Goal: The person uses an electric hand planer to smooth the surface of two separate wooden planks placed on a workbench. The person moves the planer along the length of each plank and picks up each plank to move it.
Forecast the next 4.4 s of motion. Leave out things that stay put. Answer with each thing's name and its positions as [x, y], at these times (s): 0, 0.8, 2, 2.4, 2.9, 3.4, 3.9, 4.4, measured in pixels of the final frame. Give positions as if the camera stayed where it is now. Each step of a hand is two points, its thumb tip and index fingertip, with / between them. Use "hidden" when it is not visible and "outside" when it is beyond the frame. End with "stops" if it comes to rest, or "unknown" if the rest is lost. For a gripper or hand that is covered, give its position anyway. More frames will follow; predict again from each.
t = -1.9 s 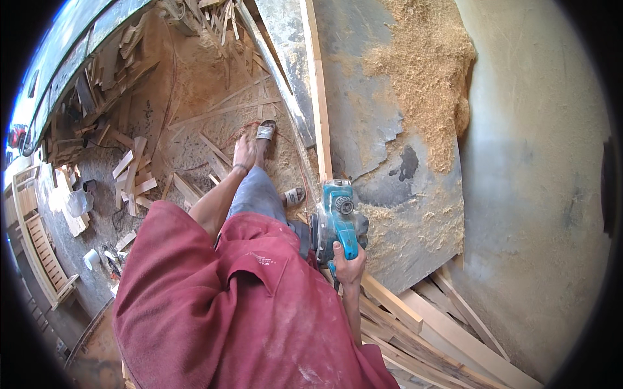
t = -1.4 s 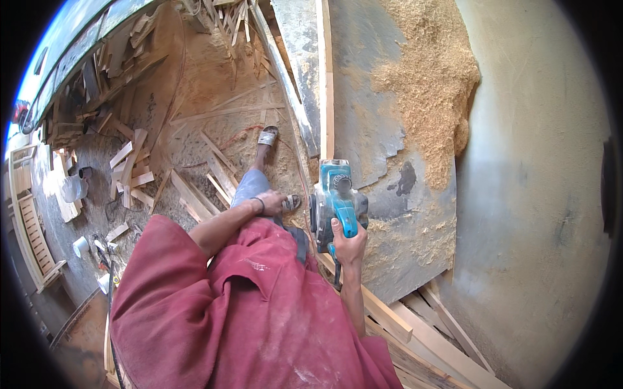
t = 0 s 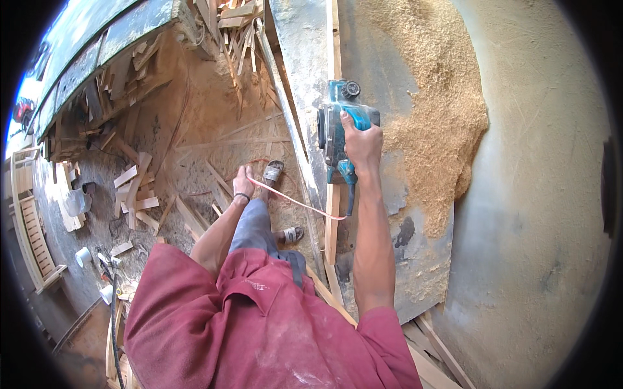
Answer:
teal electric hand planer: [346, 128] [346, 50] outside outside outside outside [345, 20] [345, 57]
orange power cord: [292, 201] [307, 171] [321, 76] [322, 57] [323, 50] [323, 74] [307, 112] [296, 153]
left hand: [251, 168]/[250, 170] [285, 96]/[278, 93] [278, 43]/[278, 55] [278, 46]/[278, 57] [280, 46]/[279, 56] [279, 44]/[280, 55] [271, 71]/[274, 79] [259, 156]/[253, 155]
right hand: [346, 114]/[348, 134] [346, 32]/[350, 49] outside outside outside outside [343, 3]/[350, 18] [344, 39]/[351, 56]

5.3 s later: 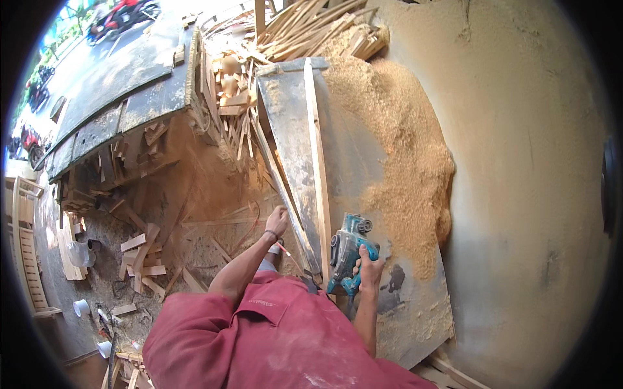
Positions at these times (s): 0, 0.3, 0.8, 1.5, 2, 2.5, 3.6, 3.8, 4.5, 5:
teal electric hand planer: [350, 253] [361, 280] [331, 243] [325, 184] [323, 145] [318, 109] [306, 55] [306, 52] [344, 150] [387, 289]
orange power cord: [289, 255] [294, 257] [301, 262] [311, 267] [316, 242] [326, 215] [306, 126] [303, 121] [314, 249] hidden
left hand: [285, 213]/[284, 209] [301, 244]/[303, 239] [311, 308]/[322, 295] [293, 265]/[289, 265] [313, 219]/[302, 212] [335, 231]/[313, 213] [307, 143]/[291, 129] [303, 145]/[289, 128] [286, 202]/[284, 205] [332, 227]/[315, 208]
right hand: [362, 244]/[359, 256] [367, 275]/[364, 284] [329, 240]/[331, 247] [322, 172]/[326, 187] [319, 130]/[323, 145] [315, 91]/[320, 104] [301, 36]/[307, 48] [300, 34]/[307, 45] [366, 140]/[361, 149] [410, 286]/[402, 291]

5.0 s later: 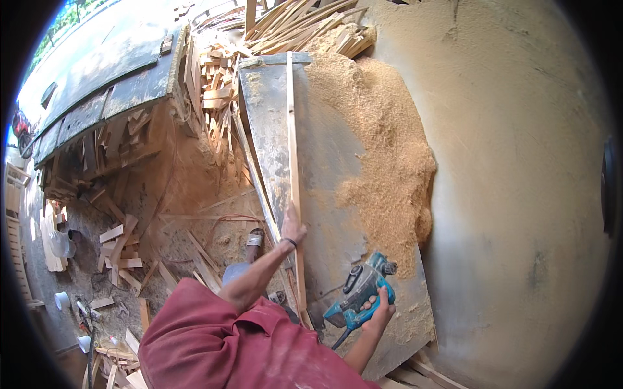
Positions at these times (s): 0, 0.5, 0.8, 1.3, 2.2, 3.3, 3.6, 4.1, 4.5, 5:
teal electric hand planer: [362, 290] [355, 344] [349, 336] [339, 311] [317, 320] [316, 293] [315, 277] [309, 238] [308, 219] [307, 189]
long pale wooden plank: [294, 156] [295, 174] [294, 173] [296, 185] [301, 181] stops
orange power cord: hidden hidden hidden hidden hidden hidden hidden hidden [299, 301] [274, 268]
left hand: [308, 224]/[292, 203] [313, 270]/[291, 246] [317, 275]/[294, 250] [311, 265]/[296, 241] [310, 220]/[306, 197] [297, 207]/[303, 191] [273, 200]/[271, 190] [293, 316]/[297, 303] [282, 316]/[281, 312] [236, 268]/[232, 269]
right hand: [386, 288]/[378, 293] [376, 337]/[369, 341] [369, 330]/[363, 333] [350, 311]/[347, 317] [311, 332]/[316, 336] [311, 305]/[316, 309] [310, 287]/[314, 292] [306, 237]/[307, 245] [303, 210]/[306, 221] [305, 176]/[309, 188]

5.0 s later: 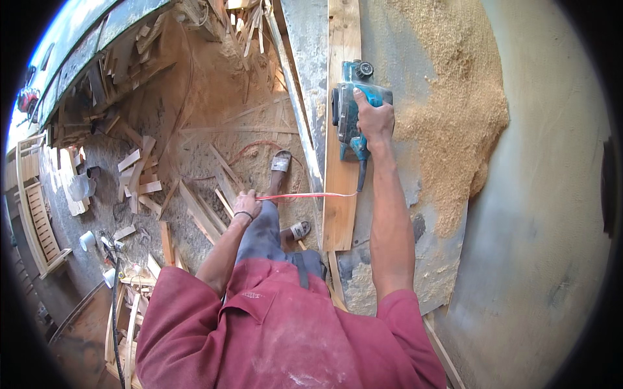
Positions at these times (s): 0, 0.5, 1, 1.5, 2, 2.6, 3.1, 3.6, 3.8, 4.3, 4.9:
teal electric hand planer: [359, 109] [359, 56] [354, 8] outside outside outside outside outside outside [355, 74] [355, 191]
orange power cord: [304, 195] [298, 134] [320, 84] [334, 71] [345, 62] [345, 51] [344, 51] [332, 72] [320, 87] [301, 164] [295, 216]
left hand: [259, 195]/[254, 195] [256, 73]/[256, 76] [316, 23]/[308, 12] [325, 34]/[318, 20] [325, 41]/[321, 26] [327, 42]/[322, 28] [326, 37]/[320, 24] [323, 29]/[317, 18] [307, 34]/[299, 24] [259, 137]/[255, 137] [265, 194]/[258, 186]
right hand: [357, 91]/[361, 109] [356, 39]/[361, 57] outside/[356, 10] outside outside outside outside outside outside [356, 60]/[358, 77] [353, 189]/[356, 201]

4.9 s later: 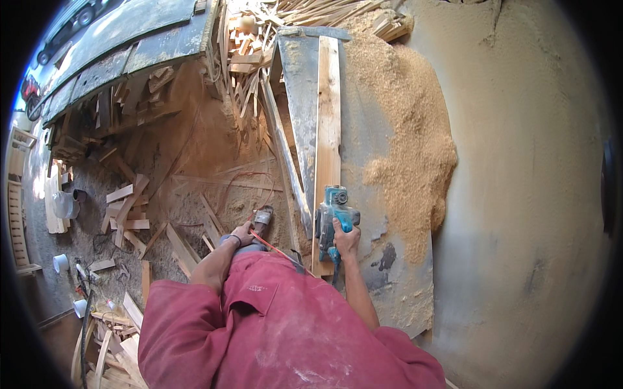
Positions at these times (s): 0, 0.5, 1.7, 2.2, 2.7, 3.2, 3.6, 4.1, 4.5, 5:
teal electric hand planer: [336, 222] [326, 279] [326, 282] [327, 267] [328, 230] [325, 173] [326, 138] [328, 105] [328, 73] [326, 49]
orange power cord: [282, 254] [273, 292] [268, 302] [270, 293] [271, 272] [273, 248] [278, 232] [287, 206] [301, 146] [309, 126]
left hand: [257, 233]/[250, 228] [253, 272]/[248, 265] [228, 276]/[224, 274] [228, 271]/[225, 271] [224, 266]/[221, 266] [223, 254]/[222, 255] [226, 241]/[224, 243] [242, 174]/[241, 175] [279, 91]/[274, 92] [285, 84]/[278, 85]
right hand: [335, 219]/[337, 230] [326, 281]/[327, 288] [316, 292]/[322, 296] [318, 274]/[324, 279] [319, 229]/[325, 236] [320, 163]/[321, 173] [322, 121]/[327, 134] [323, 88]/[331, 101] [325, 58]/[330, 70] [325, 35]/[330, 47]

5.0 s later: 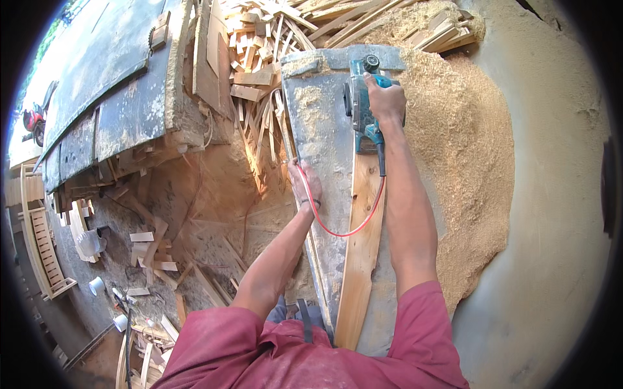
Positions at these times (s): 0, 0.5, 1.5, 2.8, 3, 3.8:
teal electric hand planer: [369, 103] [367, 75] [363, 102] [355, 269] [351, 317] [351, 379]
orange power cord: [339, 234] [346, 217] [341, 226] [300, 298] [301, 316] [322, 375]
left hand: [304, 163]/[295, 159] [305, 167]/[293, 163] [306, 160]/[296, 157] [252, 272]/[252, 268] [250, 293]/[252, 288] [333, 308]/[332, 294]
right hand: [367, 77]/[375, 98] [365, 43]/[372, 67] [354, 77]/[364, 94] [356, 264]/[359, 270] [356, 315]/[356, 318] [349, 384]/[346, 383]

